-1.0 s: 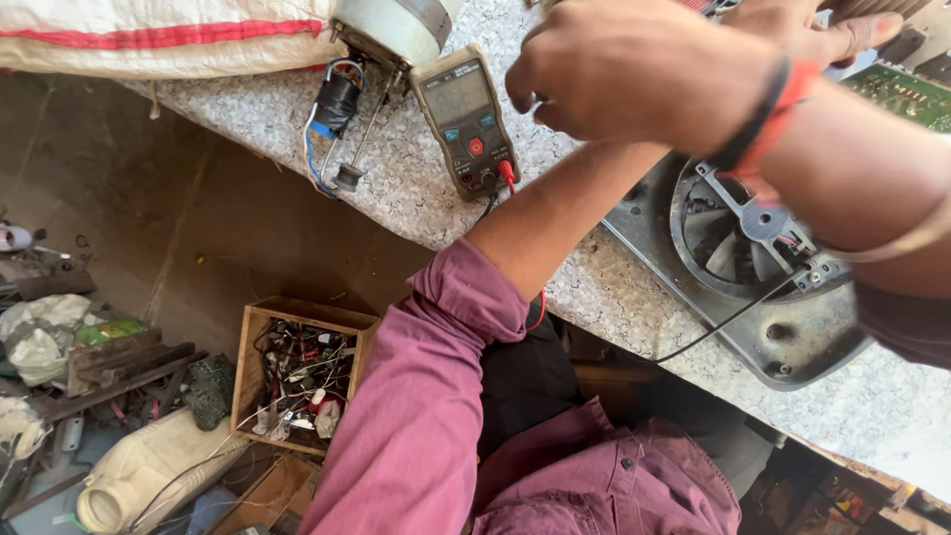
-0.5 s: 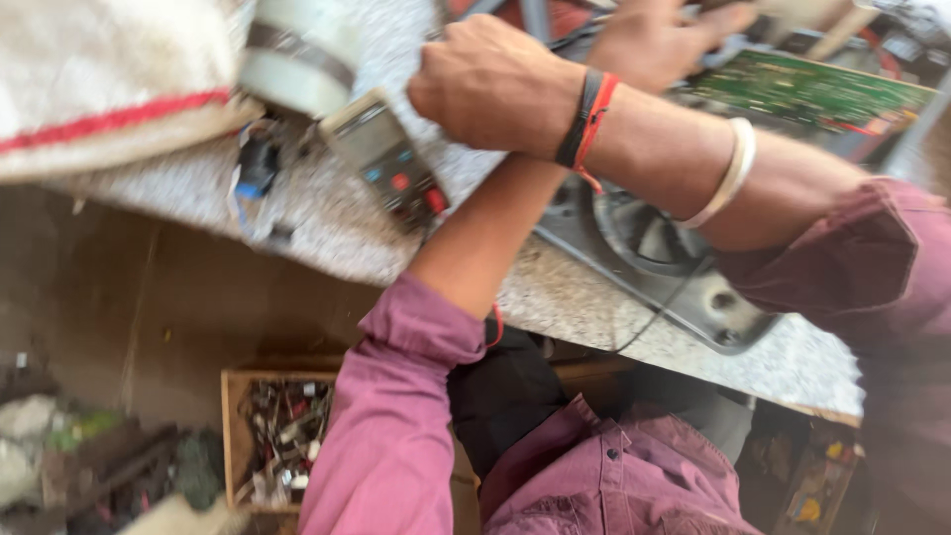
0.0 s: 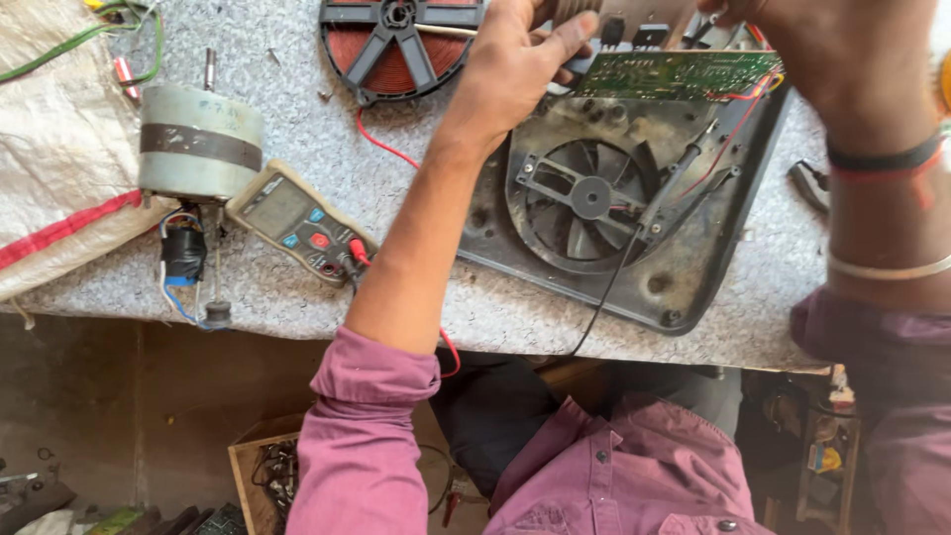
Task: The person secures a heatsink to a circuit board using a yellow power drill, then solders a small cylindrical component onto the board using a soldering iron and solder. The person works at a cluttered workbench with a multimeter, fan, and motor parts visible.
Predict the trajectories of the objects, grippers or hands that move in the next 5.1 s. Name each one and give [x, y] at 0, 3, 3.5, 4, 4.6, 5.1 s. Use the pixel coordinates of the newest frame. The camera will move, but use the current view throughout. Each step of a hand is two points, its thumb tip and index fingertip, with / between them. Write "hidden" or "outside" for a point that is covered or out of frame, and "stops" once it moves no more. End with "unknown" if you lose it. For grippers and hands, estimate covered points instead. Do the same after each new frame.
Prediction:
green circuit board with heatsink: [666, 65] [637, 59] [628, 61] [631, 61] [633, 62] [666, 59]
left hand: [590, 24]/[589, 9] [588, 16]/[590, 17] [592, 17]/[592, 21] [592, 20]/[594, 7] [604, 41]/outside [601, 38]/outside

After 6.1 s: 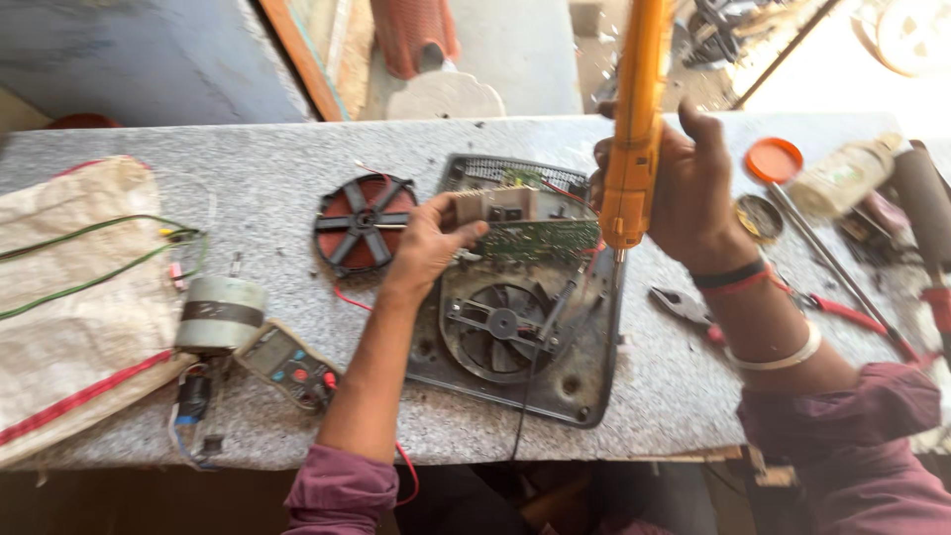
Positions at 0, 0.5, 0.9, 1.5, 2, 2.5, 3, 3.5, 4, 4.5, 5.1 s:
yellow power drill: [636, 126] [583, 143] [575, 266] [601, 242] [610, 273] [502, 336] stops
left hand: [487, 228]/[483, 202] [489, 226]/[483, 203] [489, 230]/[484, 206] [493, 230]/[486, 208] [492, 231]/[485, 208] [490, 238]/[482, 209] [488, 244]/[481, 212] stops
right hand: [670, 118]/[608, 113] [629, 151]/[611, 106] [618, 302]/[645, 234] [642, 256]/[658, 208] [620, 275]/[647, 234] [484, 355]/[512, 371] [471, 352]/[500, 376] stops

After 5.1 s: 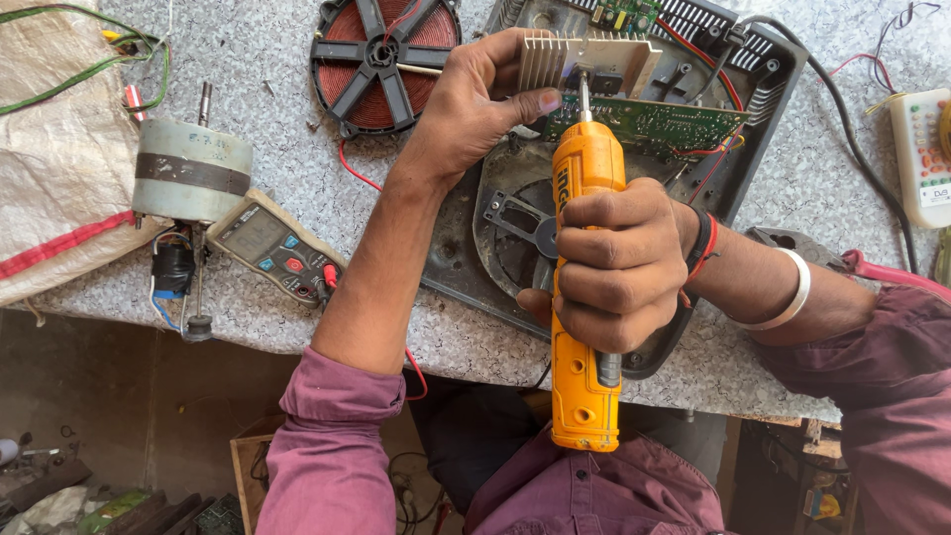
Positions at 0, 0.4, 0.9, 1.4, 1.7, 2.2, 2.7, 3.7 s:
green circuit board with heatsink: [632, 113] [630, 112] [628, 111] [632, 108] [632, 109] [611, 110] stops
yellow power drill: [588, 278] [593, 276] [595, 275] [898, 142] [847, 103] [846, 116] stops
left hand: [564, 107]/[565, 55] [563, 107]/[564, 53] [559, 102]/[563, 55] [563, 99]/[564, 49] [562, 99]/[563, 48] [561, 101]/[558, 47] [564, 73]/[568, 35] [555, 65]/[553, 43]
right hand: [520, 269]/[566, 300] [524, 272]/[574, 300] [519, 276]/[572, 294] [816, 97]/[871, 59] [800, 93]/[850, 58] [640, 56]/[641, 29] [646, 63]/[653, 32] [645, 74]/[646, 46]

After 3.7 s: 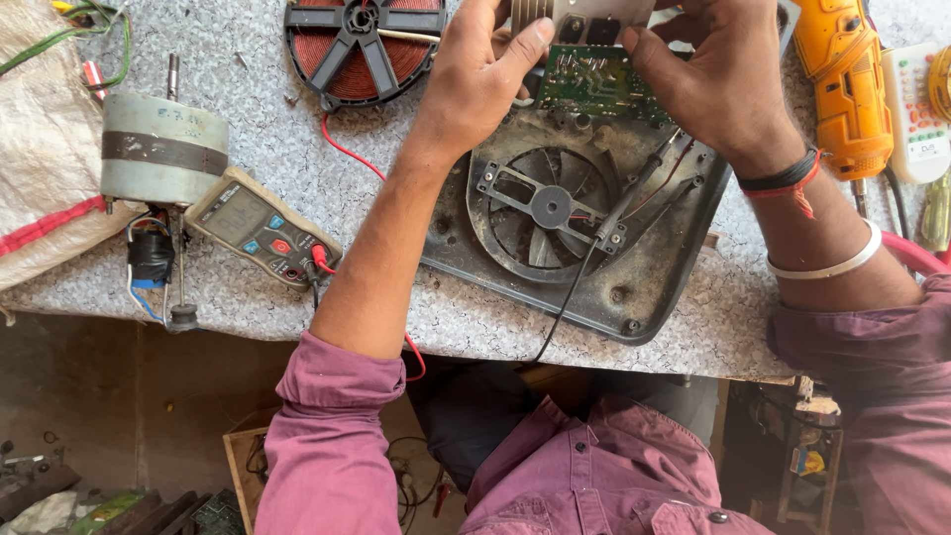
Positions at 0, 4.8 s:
left hand: [544, 29]/[541, 6] [523, 42]/[537, 56]

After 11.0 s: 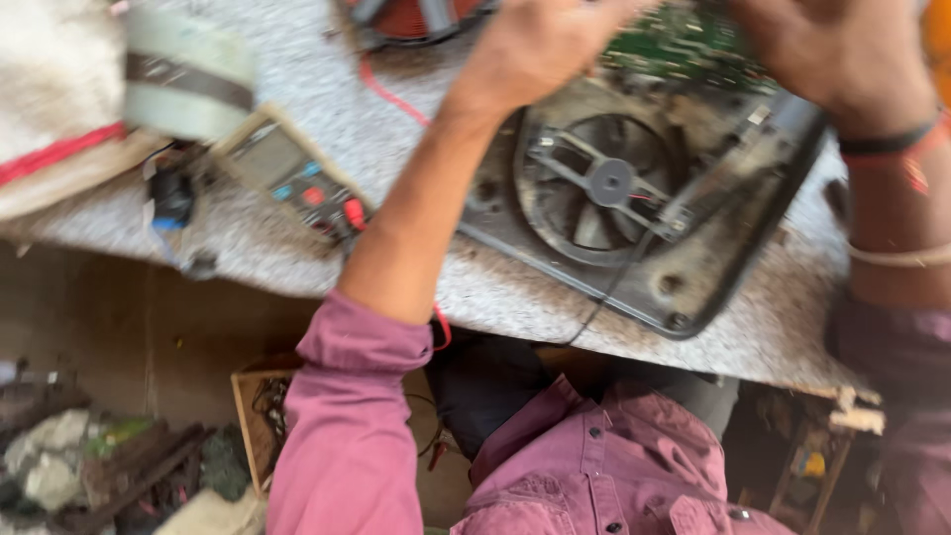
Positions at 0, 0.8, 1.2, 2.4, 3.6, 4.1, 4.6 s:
green circuit board with heatsink: [676, 42] outside outside [717, 22] [685, 28] [692, 26] [707, 16]
small dark screw: [331, 32] [331, 32] [365, 16] hidden hidden hidden hidden
left hand: [624, 12]/[635, 4] outside outside outside outside outside outside
right hand: outside/[741, 10] [431, 9]/outside outside unknown

